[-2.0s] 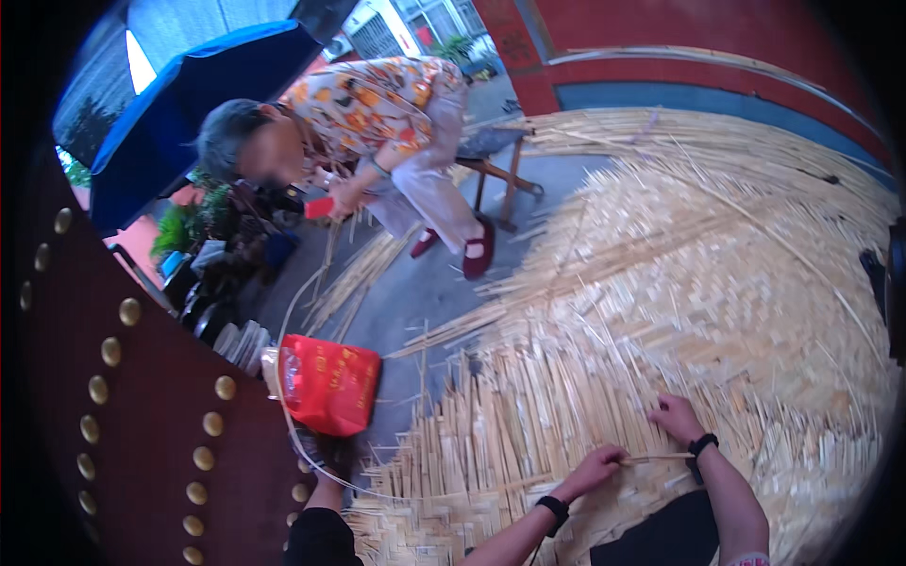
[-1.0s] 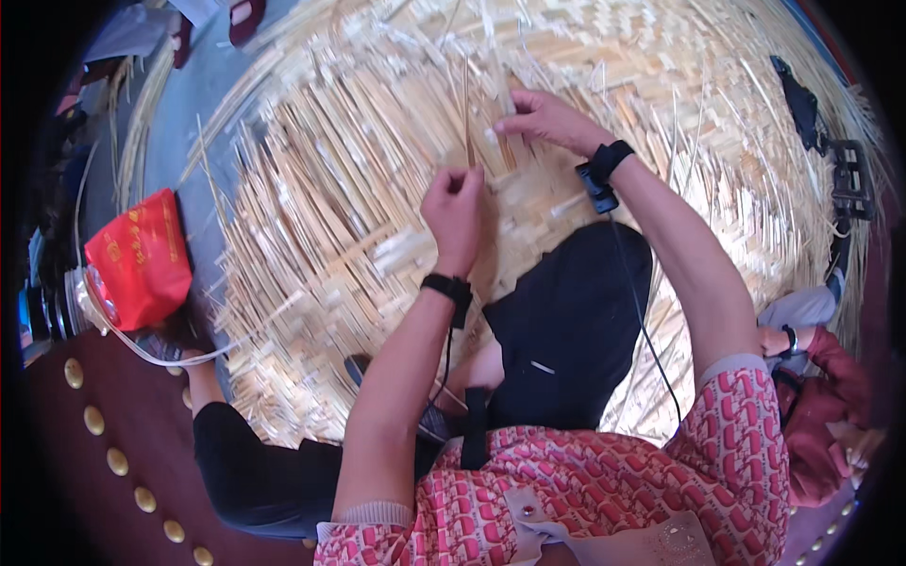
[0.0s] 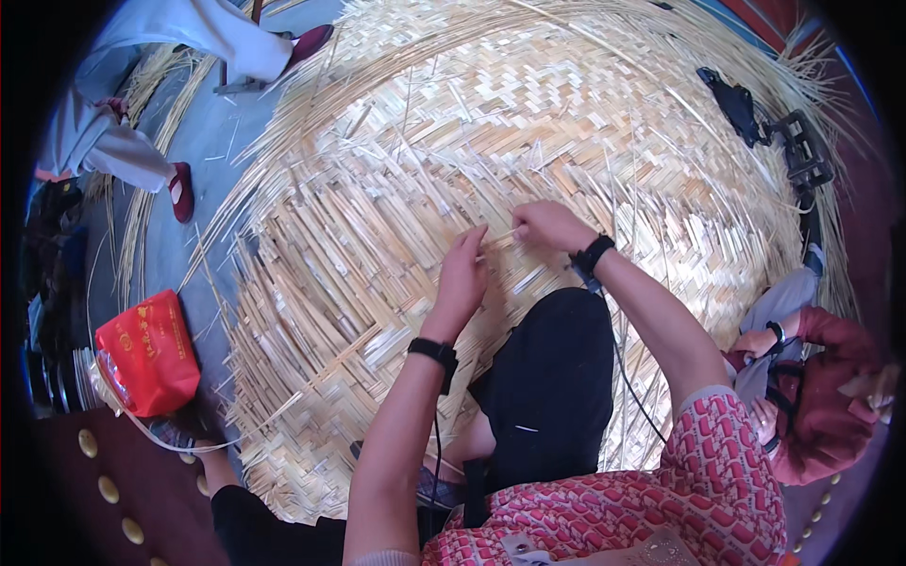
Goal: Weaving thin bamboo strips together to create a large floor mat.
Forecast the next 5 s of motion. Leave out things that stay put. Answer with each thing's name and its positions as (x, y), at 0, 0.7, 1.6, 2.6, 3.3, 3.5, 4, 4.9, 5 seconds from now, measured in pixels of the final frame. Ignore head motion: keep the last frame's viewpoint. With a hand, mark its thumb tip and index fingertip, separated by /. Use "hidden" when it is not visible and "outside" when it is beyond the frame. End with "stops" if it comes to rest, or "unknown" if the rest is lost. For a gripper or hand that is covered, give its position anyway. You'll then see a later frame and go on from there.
long bamboo strip: (354, 350) (342, 340) (342, 340) (206, 546) (227, 479) (226, 481) (147, 504) (261, 458) (264, 460)
dark curved knife: hidden hidden hidden (376, 505) (262, 423) (265, 425) (298, 447) (385, 492) (385, 492)
left hand: (483, 260)/(483, 243) (499, 243)/(491, 236) (379, 311)/(364, 297) (195, 494)/(194, 484) (244, 435)/(240, 432) (246, 443)/(243, 439) (216, 443)/(191, 415) (322, 349)/(320, 342) (322, 340)/(320, 337)
right hand: (515, 236)/(523, 232) (496, 210)/(506, 202) (497, 209)/(507, 196) (397, 500)/(376, 493) (267, 405)/(256, 417) (268, 410)/(258, 421) (279, 433)/(274, 419) (383, 348)/(370, 340) (383, 349)/(372, 345)

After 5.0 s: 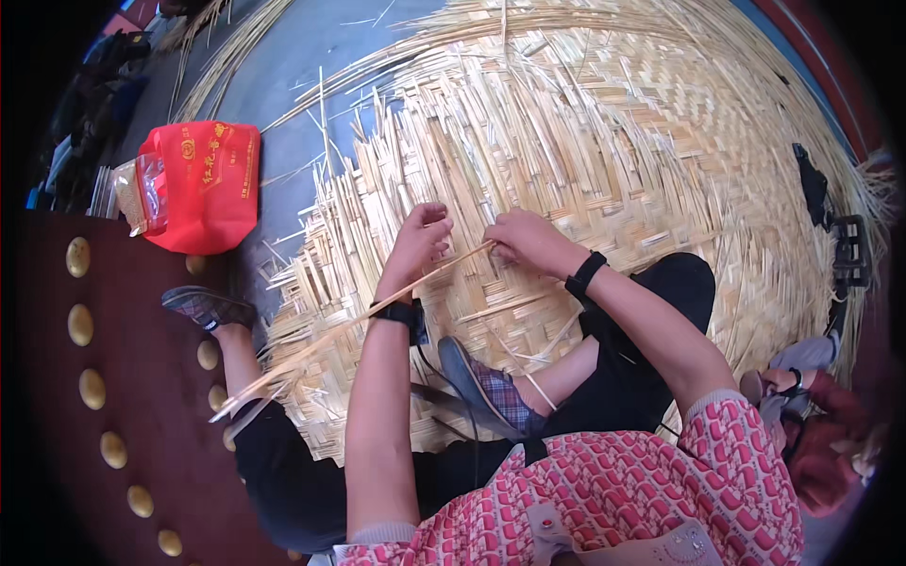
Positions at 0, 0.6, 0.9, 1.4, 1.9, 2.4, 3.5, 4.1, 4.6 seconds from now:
long bamboo strip: (361, 317) (456, 119) (360, 259) (373, 281) (356, 312) (386, 189) (347, 202) (397, 184) (326, 295)
left hand: (450, 217)/(443, 215) (487, 230)/(486, 210) (447, 237)/(441, 223) (375, 282)/(362, 266) (425, 227)/(427, 219) (429, 239)/(425, 221) (382, 257)/(380, 247) (388, 254)/(382, 241) (287, 319)/(279, 309)
right hand: (508, 250)/(496, 242) (515, 210)/(517, 205) (514, 205)/(506, 193) (509, 232)/(504, 224) (473, 257)/(470, 252) (452, 242)/(454, 235) (411, 254)/(415, 249) (416, 239)/(419, 229) (383, 243)/(380, 240)

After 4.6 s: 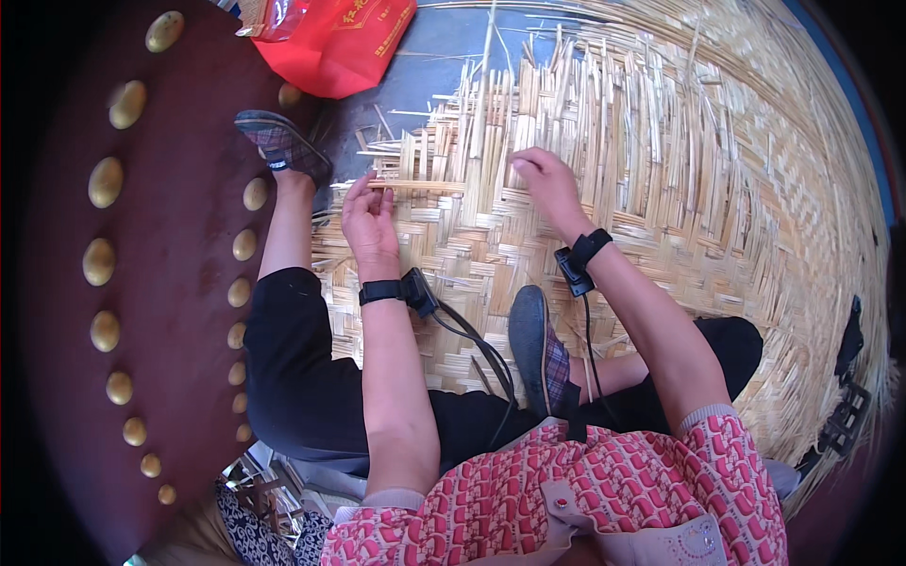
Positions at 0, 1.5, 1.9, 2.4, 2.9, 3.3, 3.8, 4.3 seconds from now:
long bamboo strip: (425, 185) (438, 198) (446, 195) (457, 187) (470, 192) hidden hidden hidden
bamboo strip with split end: hidden hidden hidden hidden hidden hidden (657, 448) (691, 437)
left hand: (371, 190)/(367, 176) (439, 176)/(439, 168) (450, 156)/(446, 139) (429, 155)/(431, 138) (421, 175)/(422, 168) (395, 167)/(390, 157) (599, 258)/(602, 255) (566, 236)/(572, 220)
right hand: (516, 165)/(511, 161) (472, 203)/(476, 192) (470, 200)/(477, 193) (465, 186)/(468, 184) (534, 218)/(529, 196) (598, 402)/(598, 389) (675, 448)/(678, 449) (687, 436)/(686, 435)

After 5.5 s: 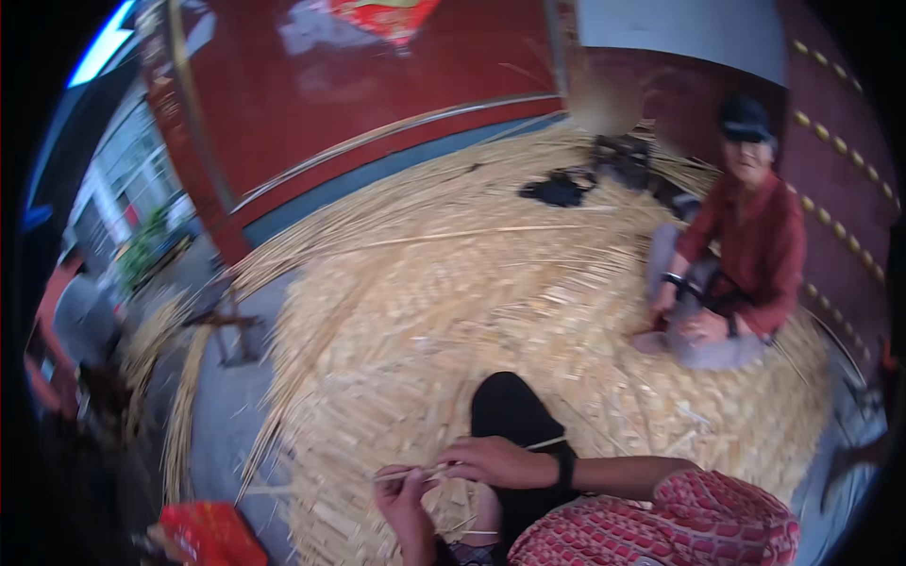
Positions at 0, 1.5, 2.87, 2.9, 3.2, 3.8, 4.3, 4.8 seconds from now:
bamboo strip with split end: (474, 460) (462, 466) (411, 522) (411, 522) (402, 534) (381, 523) (381, 521) (414, 516)
left hand: (417, 461)/(410, 457) (457, 467)/(448, 465) (348, 544)/(348, 539) (357, 539)/(357, 534) (386, 537)/(382, 532) (371, 534)/(365, 531) (368, 531)/(363, 529) (362, 540)/(358, 537)
right hand: (454, 474)/(447, 463) (472, 470)/(475, 463) (433, 458)/(431, 457) (434, 460)/(433, 460) (400, 484)/(397, 484) (393, 501)/(390, 496) (393, 505)/(389, 501) (388, 541)/(382, 535)

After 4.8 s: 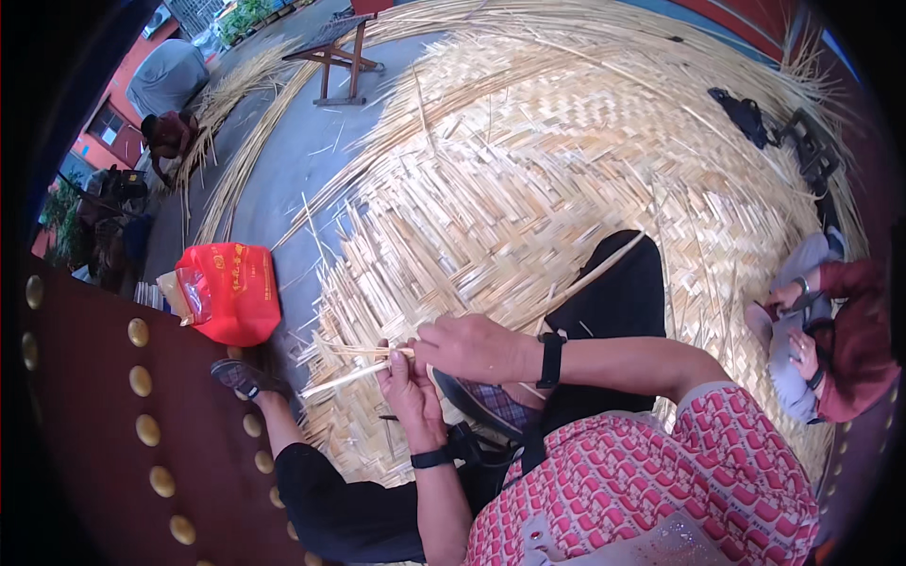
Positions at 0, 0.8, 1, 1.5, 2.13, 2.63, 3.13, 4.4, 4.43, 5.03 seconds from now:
bamboo strip with split end: (474, 337) (575, 206) (583, 242) (579, 229) (593, 235) (590, 235) (580, 147) (428, 298) (431, 299) (415, 289)
left hand: (400, 339)/(397, 334) (438, 263)/(435, 263) (440, 259)/(436, 257) (428, 266)/(430, 259) (435, 234)/(454, 241) (453, 233)/(458, 236) (466, 235)/(462, 227) (397, 293)/(399, 288) (399, 288)/(400, 283) (382, 309)/(370, 301)
right hand: (435, 357)/(432, 347) (631, 174)/(605, 162) (635, 237)/(625, 226) (639, 234)/(619, 218) (638, 239)/(623, 222) (636, 238)/(621, 221) (584, 191)/(573, 174) (440, 289)/(438, 285) (440, 289)/(438, 284) (425, 275)/(422, 274)

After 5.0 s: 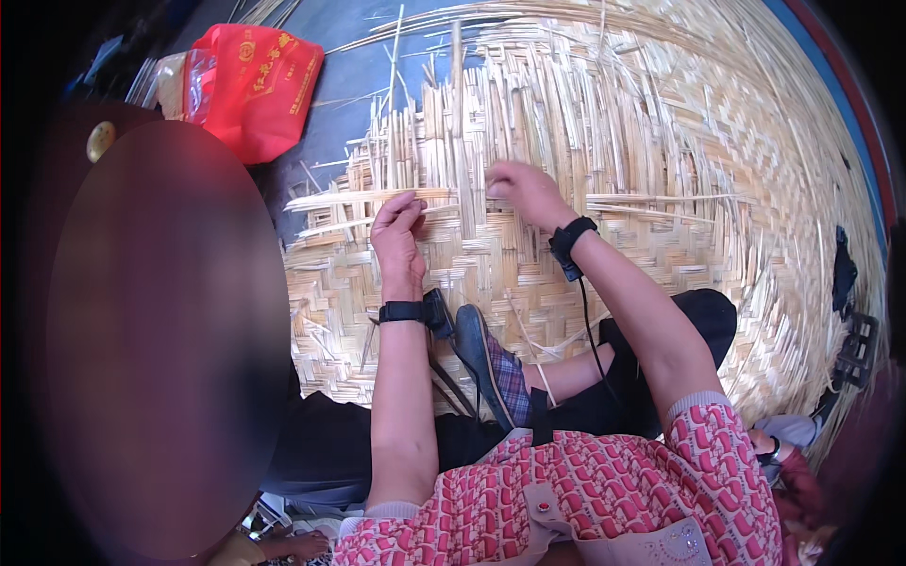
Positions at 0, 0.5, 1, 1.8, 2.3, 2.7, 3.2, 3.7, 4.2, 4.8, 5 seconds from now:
bamboo strip with split end: (474, 197) (444, 214) (448, 233) (445, 213) (437, 210) (458, 204) (443, 201) (417, 218) (389, 240) (386, 202) (408, 194)
left hand: (422, 202)/(411, 183) (387, 182)/(380, 179) (435, 172)/(431, 163) (434, 176)/(429, 155) (424, 150)/(427, 150) (404, 129)/(439, 140) (389, 193)/(385, 186) (352, 214)/(347, 210) (366, 203)/(371, 195) (387, 207)/(387, 189) (385, 203)/(383, 187)
right hand: (495, 190)/(492, 185) (456, 220)/(461, 209) (460, 227)/(461, 218) (437, 146)/(443, 147) (442, 209)/(445, 193) (463, 212)/(471, 208) (478, 177)/(470, 169) (488, 233)/(476, 209) (402, 231)/(393, 227) (397, 216)/(403, 211) (402, 202)/(408, 198)

